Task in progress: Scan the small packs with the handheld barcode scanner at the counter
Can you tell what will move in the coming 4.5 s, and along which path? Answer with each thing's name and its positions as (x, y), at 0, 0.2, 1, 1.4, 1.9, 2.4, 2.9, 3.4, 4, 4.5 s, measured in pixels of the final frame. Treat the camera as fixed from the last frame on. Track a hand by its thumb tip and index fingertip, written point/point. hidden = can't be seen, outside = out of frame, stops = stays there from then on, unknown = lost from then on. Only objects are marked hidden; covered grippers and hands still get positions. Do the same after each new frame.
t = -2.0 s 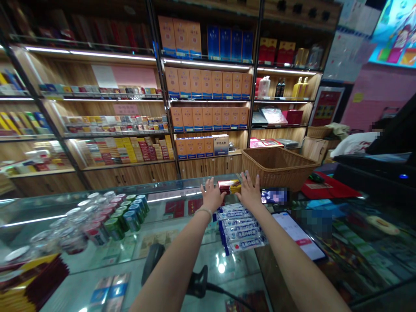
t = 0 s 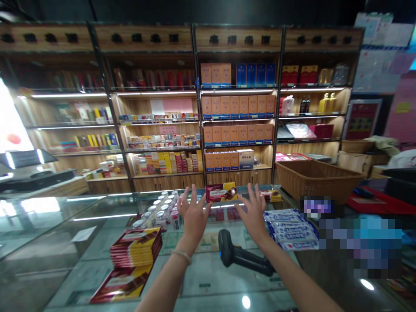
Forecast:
red and yellow flat pack: (222, 192) (221, 195) (225, 200) (224, 209) (215, 210) (232, 228) (230, 211) (229, 211) (218, 204) (216, 205)
left hand: (209, 202)/(206, 195) (207, 205)/(205, 197) (215, 210)/(206, 193) (224, 215)/(216, 198) (218, 212)/(212, 197) (231, 226)/(233, 210) (225, 220)/(213, 194) (223, 221)/(220, 200) (211, 215)/(209, 197) (212, 216)/(209, 199)
right hand: (237, 201)/(235, 197) (237, 204)/(235, 200) (237, 205)/(238, 211) (230, 212)/(234, 218) (231, 220)/(222, 216) (236, 221)/(232, 202) (232, 218)/(238, 201) (234, 216)/(236, 201) (233, 262)/(235, 221) (238, 263)/(236, 250)

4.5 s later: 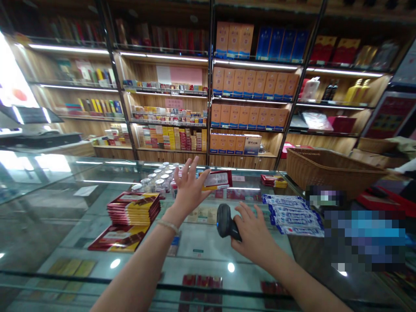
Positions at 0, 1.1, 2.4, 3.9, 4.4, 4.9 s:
red and yellow flat pack: (217, 180) (216, 179) (215, 179) (225, 187) stops
black handheld barcode scanner: (236, 228) (247, 210) (237, 222) (238, 231) stops
left hand: (211, 190)/(210, 172) (210, 189)/(208, 171) (210, 189)/(207, 171) (217, 196)/(219, 175) (223, 192)/(221, 179) (231, 195)/(226, 190)
right hand: (233, 236)/(232, 224) (243, 220)/(244, 208) (231, 228)/(234, 216) (238, 195)/(239, 178) (235, 195)/(239, 178) (230, 199)/(232, 181)

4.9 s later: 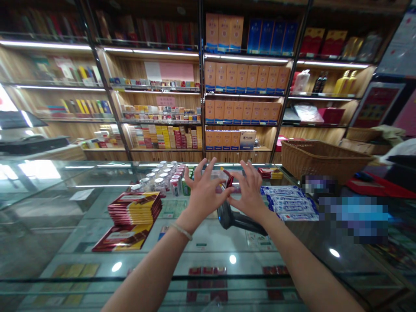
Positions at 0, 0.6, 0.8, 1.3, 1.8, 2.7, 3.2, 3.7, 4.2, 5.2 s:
red and yellow flat pack: (226, 179) (226, 182) (226, 179) (227, 178) (228, 178) (184, 191) (123, 230) (117, 248) (123, 248) (123, 246)
left hand: (231, 188)/(225, 184) (225, 183)/(224, 188) (217, 176)/(218, 180) (215, 175)/(214, 175) (215, 187)/(214, 168) (166, 202)/(168, 178) (100, 246)/(108, 211) (96, 263)/(104, 233) (102, 262)/(111, 236) (102, 256)/(110, 237)
right hand: (230, 192)/(231, 175) (226, 192)/(227, 175) (230, 190)/(238, 167) (236, 186)/(242, 171) (238, 187)/(241, 172) (197, 203)/(203, 182) (142, 240)/(152, 212) (130, 260)/(143, 229) (135, 258)/(144, 234) (131, 257)/(144, 237)

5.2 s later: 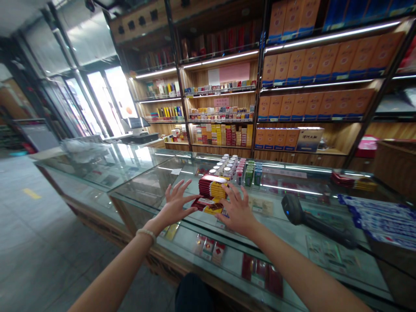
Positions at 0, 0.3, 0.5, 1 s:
right hand: (215, 213)/(220, 203) (216, 213)/(220, 203) (216, 213)/(219, 199) (215, 214)/(216, 190)

